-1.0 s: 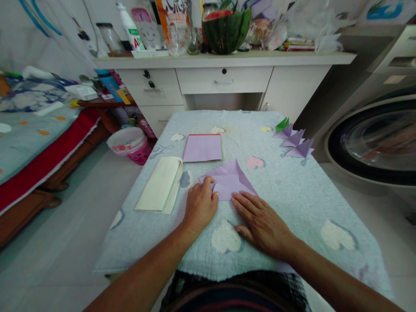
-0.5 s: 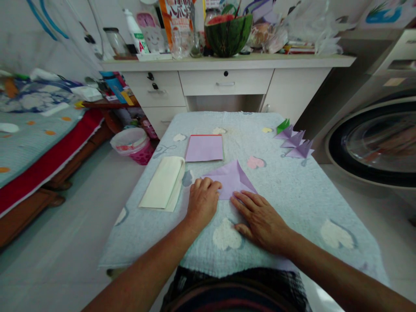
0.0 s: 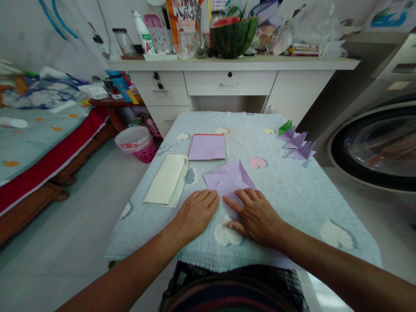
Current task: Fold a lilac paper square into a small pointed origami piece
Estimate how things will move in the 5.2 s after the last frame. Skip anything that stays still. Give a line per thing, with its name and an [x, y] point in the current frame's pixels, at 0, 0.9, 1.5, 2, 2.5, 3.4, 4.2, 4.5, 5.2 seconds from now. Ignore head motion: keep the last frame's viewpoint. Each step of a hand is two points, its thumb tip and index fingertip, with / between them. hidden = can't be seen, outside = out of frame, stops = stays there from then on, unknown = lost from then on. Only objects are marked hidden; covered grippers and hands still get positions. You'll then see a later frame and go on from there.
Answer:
lilac origami paper square: [230, 181] [231, 182] [232, 181] [228, 181] [226, 173] [236, 161] [237, 164] [235, 171] [231, 174]
left hand: [216, 207]/[220, 200] [211, 209]/[214, 202] [215, 198]/[218, 190] [215, 175]/[223, 176] [213, 173]/[220, 172] [219, 172]/[224, 160] [216, 169]/[206, 152] [219, 175]/[220, 164] [216, 185]/[228, 179]
right hand: [227, 225]/[225, 199] [263, 223]/[258, 199] [261, 168]/[258, 169] [235, 188]/[234, 184] [239, 191]/[237, 192] [245, 165]/[242, 160] [253, 163]/[250, 162] [257, 168]/[251, 163] [253, 183]/[235, 169]

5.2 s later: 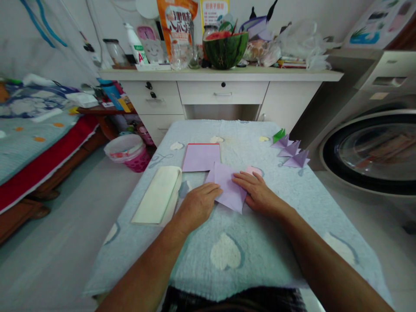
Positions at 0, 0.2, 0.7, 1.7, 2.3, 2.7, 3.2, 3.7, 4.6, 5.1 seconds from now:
lilac origami paper square: [228, 185] [228, 185] [230, 186] [233, 196] [230, 198] [230, 199] [226, 202] [227, 202] stops
left hand: [211, 198]/[224, 192] [210, 196]/[225, 192] [210, 197]/[225, 191] [220, 210]/[231, 205] [222, 203]/[224, 188] [220, 199]/[221, 186] [212, 200]/[218, 189] [222, 204]/[215, 198] [225, 194]/[222, 200] [226, 195]/[223, 202]
right hand: [249, 195]/[231, 180] [249, 190]/[233, 175] [247, 186]/[231, 182] [255, 212]/[239, 204] [238, 196]/[240, 191] [240, 193]/[235, 190] [237, 194]/[236, 192] [235, 195]/[236, 195] [238, 195]/[242, 201] [237, 196]/[239, 198]

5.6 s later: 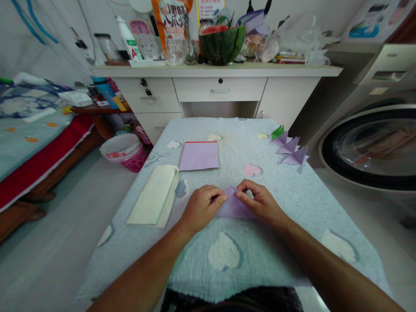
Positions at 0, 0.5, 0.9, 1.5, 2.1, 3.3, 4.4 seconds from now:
lilac origami paper square: [231, 205] [232, 206] [231, 206] [231, 208] [231, 208] [231, 210] [222, 207]
left hand: [227, 196]/[223, 206] [227, 197]/[222, 206] [227, 197]/[223, 206] [226, 197]/[226, 199] [227, 197]/[224, 199] [227, 197]/[224, 202] [217, 193]/[218, 197]
right hand: [237, 193]/[239, 198] [237, 193]/[239, 199] [237, 194]/[239, 199] [236, 195]/[239, 200] [235, 195]/[238, 199] [236, 195]/[239, 202] [229, 210]/[224, 205]

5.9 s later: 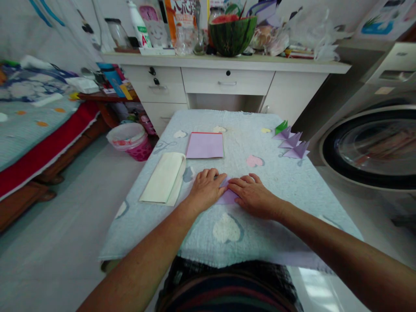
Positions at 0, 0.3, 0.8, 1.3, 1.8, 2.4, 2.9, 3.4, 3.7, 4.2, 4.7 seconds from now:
lilac origami paper square: [228, 194] [226, 194] [221, 190] [220, 192] [222, 191] [226, 191] [228, 191] [234, 175] [240, 167] [232, 179] [231, 179]
left hand: [225, 189]/[226, 177] [225, 188]/[226, 177] [212, 200]/[212, 180] [191, 200]/[199, 180] [211, 216]/[215, 209] [199, 217]/[202, 209] [199, 208]/[202, 191] [205, 184]/[202, 187] [210, 160]/[205, 156] [217, 172]/[214, 163] [217, 175]/[217, 166]
right hand: [235, 198]/[227, 189] [230, 194]/[227, 188] [218, 200]/[226, 188] [218, 199]/[226, 189] [224, 198]/[226, 186] [258, 198]/[255, 178] [254, 198]/[253, 188] [257, 183]/[260, 188] [269, 150]/[268, 148] [243, 177]/[234, 173] [241, 180]/[233, 178]

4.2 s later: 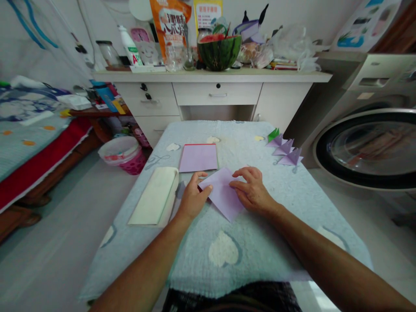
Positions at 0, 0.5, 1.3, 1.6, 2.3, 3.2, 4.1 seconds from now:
left hand: [212, 186]/[208, 177] [212, 190]/[211, 180] [213, 191]/[211, 177] [212, 190]/[212, 179] [215, 191]/[217, 186] [226, 192]/[226, 191] [217, 184]/[216, 187]
right hand: [239, 190]/[229, 186] [237, 192]/[228, 191] [253, 191]/[248, 179] [251, 186]/[246, 183] [242, 186]/[237, 181] [233, 190]/[232, 192] [241, 188]/[233, 175]

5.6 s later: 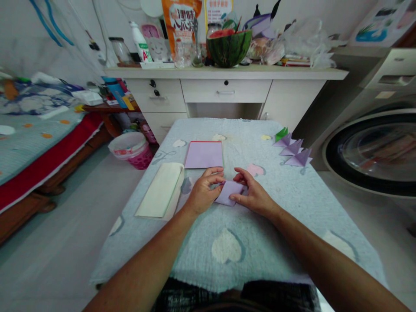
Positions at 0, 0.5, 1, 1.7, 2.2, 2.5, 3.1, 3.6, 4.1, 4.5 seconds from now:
lilac origami paper square: [229, 192] [233, 193] [235, 187] [236, 190] [234, 183] [232, 179] [232, 178] [236, 183] [238, 189] [236, 192]
left hand: [225, 186]/[226, 186] [224, 189]/[229, 190] [229, 193]/[232, 193] [227, 186]/[224, 172] [231, 188]/[227, 190] [232, 188]/[226, 183] [233, 189]/[230, 181] [236, 195]/[234, 193] [235, 196]/[234, 193] [226, 182]/[227, 190]
right hand: [231, 197]/[234, 170] [233, 200]/[232, 172] [235, 206]/[228, 178] [233, 196]/[233, 198] [236, 195]/[231, 188] [235, 194]/[230, 190] [241, 185]/[240, 188] [240, 189]/[239, 181] [243, 182]/[244, 186] [240, 183]/[241, 186]

